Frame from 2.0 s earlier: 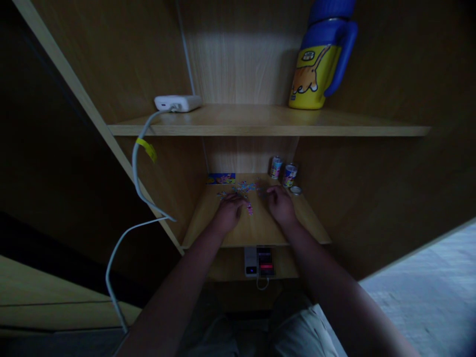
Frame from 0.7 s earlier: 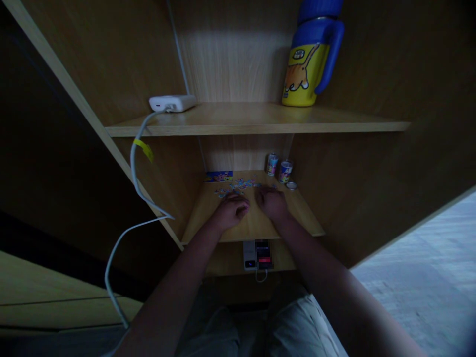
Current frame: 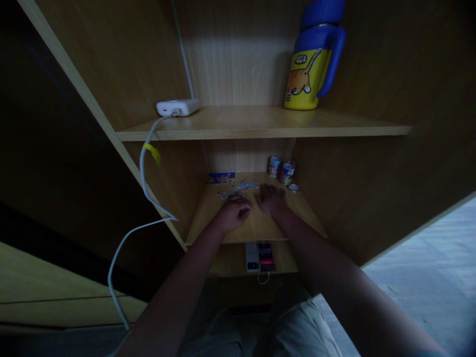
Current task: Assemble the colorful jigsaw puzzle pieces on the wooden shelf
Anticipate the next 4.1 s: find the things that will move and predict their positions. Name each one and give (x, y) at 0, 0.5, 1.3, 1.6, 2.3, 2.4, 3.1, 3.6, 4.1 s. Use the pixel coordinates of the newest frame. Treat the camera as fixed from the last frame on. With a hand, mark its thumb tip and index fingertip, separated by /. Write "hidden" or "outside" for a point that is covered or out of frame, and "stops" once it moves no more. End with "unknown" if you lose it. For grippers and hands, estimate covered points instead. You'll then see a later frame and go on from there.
left hand: (250, 212)/(253, 212) (242, 204)/(246, 205) (246, 204)/(245, 203) (241, 205)/(248, 207) (246, 207)/(249, 209) (242, 207)/(249, 210) (242, 206)/(250, 209) (242, 206)/(250, 210) (245, 208)/(250, 210)
right hand: (256, 194)/(260, 186) (254, 192)/(256, 181) (260, 193)/(258, 193) (258, 200)/(258, 198) (256, 202)/(258, 199) (254, 204)/(257, 203) (256, 206)/(257, 205) (256, 207)/(256, 205) (252, 209)/(252, 208)

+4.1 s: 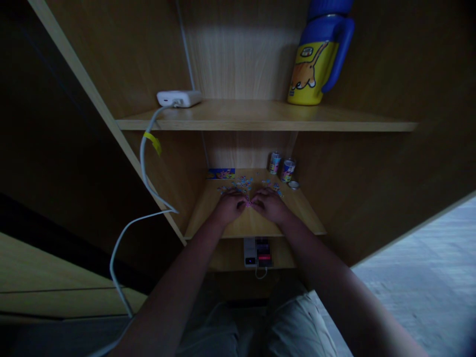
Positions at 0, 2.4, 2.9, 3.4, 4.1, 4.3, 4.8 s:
left hand: (245, 203)/(250, 205) (221, 185)/(217, 183) (223, 186)/(218, 183) unknown
right hand: (252, 205)/(251, 204) (274, 187)/(274, 188) (258, 194)/(256, 189) (258, 199)/(254, 198) (258, 198)/(259, 198) stops

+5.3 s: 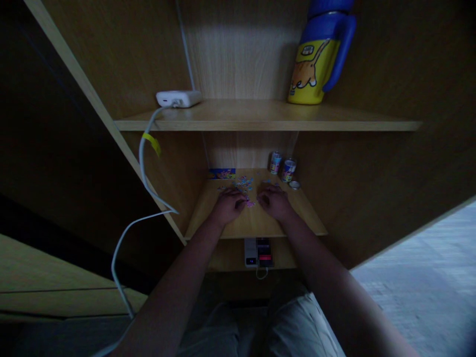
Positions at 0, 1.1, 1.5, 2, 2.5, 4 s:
left hand: (246, 203)/(249, 204) (254, 210)/(254, 209) (254, 210)/(255, 209) (254, 210)/(254, 208) (239, 192)/(238, 190) (239, 196)/(235, 191)
right hand: (259, 199)/(259, 198) (256, 202)/(255, 203) (255, 202)/(255, 204) (255, 203)/(253, 205) (266, 193)/(262, 192) (262, 198)/(257, 200)

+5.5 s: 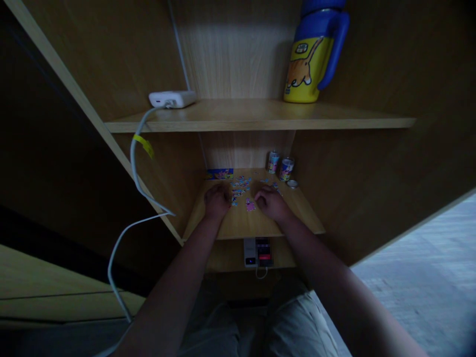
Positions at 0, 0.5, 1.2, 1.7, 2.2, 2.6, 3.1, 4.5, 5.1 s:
pale multicolored puzzle piece: hidden hidden (231, 189) (232, 187) (237, 191) (241, 198) (242, 201) (244, 203) hidden

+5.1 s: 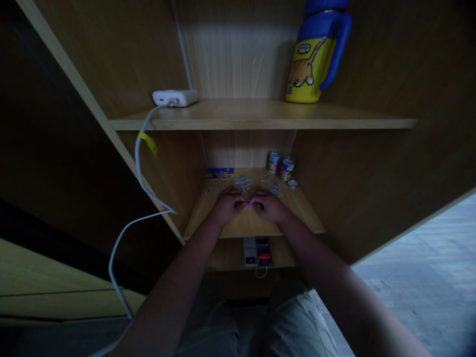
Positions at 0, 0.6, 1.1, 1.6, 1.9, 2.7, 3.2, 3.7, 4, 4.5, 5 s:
left hand: (247, 204)/(246, 205) (221, 184)/(217, 181) (209, 182)/(205, 181) (210, 181)/(206, 180) (228, 188)/(226, 192) (235, 196)/(238, 198) (237, 200)/(240, 204) (240, 203)/(245, 206) (242, 205)/(248, 207) (242, 205)/(248, 207) (244, 206)/(252, 208)
right hand: (255, 204)/(249, 208) (266, 193)/(260, 189) (283, 184)/(279, 183) (293, 179)/(289, 180) (301, 177)/(287, 184) (266, 186)/(262, 194) (257, 198)/(260, 199) (256, 198)/(261, 201) (260, 196)/(258, 197) (257, 201)/(258, 200) (257, 201)/(256, 202)

